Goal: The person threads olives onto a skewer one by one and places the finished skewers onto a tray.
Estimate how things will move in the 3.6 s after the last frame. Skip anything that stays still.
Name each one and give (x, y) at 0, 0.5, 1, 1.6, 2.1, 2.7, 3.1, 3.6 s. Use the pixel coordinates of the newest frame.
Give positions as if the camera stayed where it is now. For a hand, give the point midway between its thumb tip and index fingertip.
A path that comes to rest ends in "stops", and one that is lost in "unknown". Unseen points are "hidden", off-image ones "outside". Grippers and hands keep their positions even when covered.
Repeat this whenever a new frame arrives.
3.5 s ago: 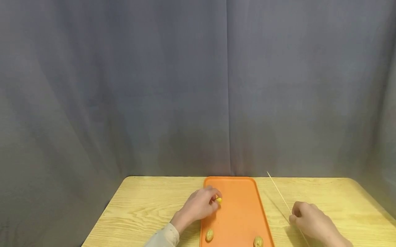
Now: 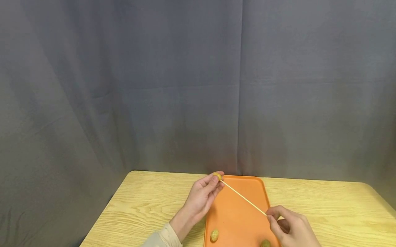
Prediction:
wooden skewer: (251, 204) (250, 205) (249, 205) (248, 205) (246, 204) (242, 200) (238, 197) (234, 193)
yellow-green olive: (217, 176) (220, 178) (222, 179) (226, 183) (231, 187) (237, 193) (243, 200) (240, 197)
left hand: (221, 173) (223, 176) (225, 178) (229, 182) (234, 184) (239, 190) (245, 200) (241, 192)
right hand: (263, 212) (262, 213) (261, 213) (259, 213) (257, 212) (251, 207) (248, 205) (246, 201)

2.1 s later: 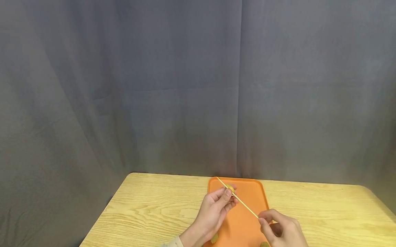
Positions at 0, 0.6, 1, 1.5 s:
wooden skewer: (245, 206) (241, 202) (237, 199) (233, 194)
yellow-green olive: (230, 189) (236, 195) (242, 202) (239, 199)
left hand: (233, 186) (239, 192) (244, 202) (240, 194)
right hand: (256, 214) (250, 209) (247, 207) (245, 203)

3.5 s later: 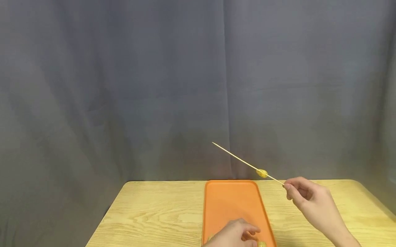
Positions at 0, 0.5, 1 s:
wooden skewer: (251, 166) (253, 164) (259, 162)
yellow-green olive: (262, 174) (265, 172) (272, 170)
yellow-green olive: (262, 244) (262, 244) (251, 223)
left hand: (256, 231) (263, 239) (252, 218)
right hand: (279, 183) (283, 181) (292, 180)

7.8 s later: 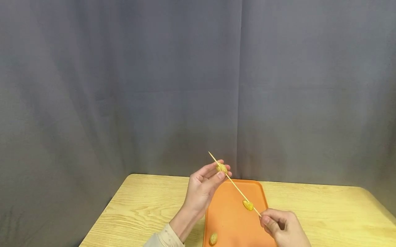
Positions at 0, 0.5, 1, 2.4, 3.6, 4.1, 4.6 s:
wooden skewer: (236, 187) (236, 186) (236, 186) (238, 185) (262, 164) stops
yellow-green olive: (248, 204) (248, 205) (248, 205) (247, 202) (270, 183) stops
yellow-green olive: (222, 169) (226, 173) (229, 176) (239, 187) (262, 167) stops
yellow-green olive: (213, 239) (213, 239) (213, 239) (213, 239) hidden hidden (215, 216)
left hand: (223, 166) (226, 169) (230, 173) (239, 183) (222, 225) (220, 231) (218, 214)
right hand: (257, 216) (257, 216) (257, 216) (256, 214) (275, 196) stops

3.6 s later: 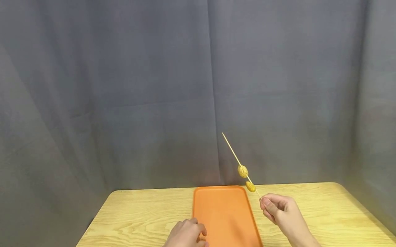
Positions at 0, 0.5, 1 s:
left hand: (208, 233) (207, 240) (204, 222)

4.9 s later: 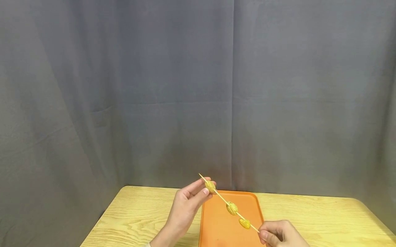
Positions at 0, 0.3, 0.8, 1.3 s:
yellow-green olive: (210, 186) (213, 188) (216, 192) (218, 194)
left hand: (210, 181) (212, 184) (216, 188) (218, 189)

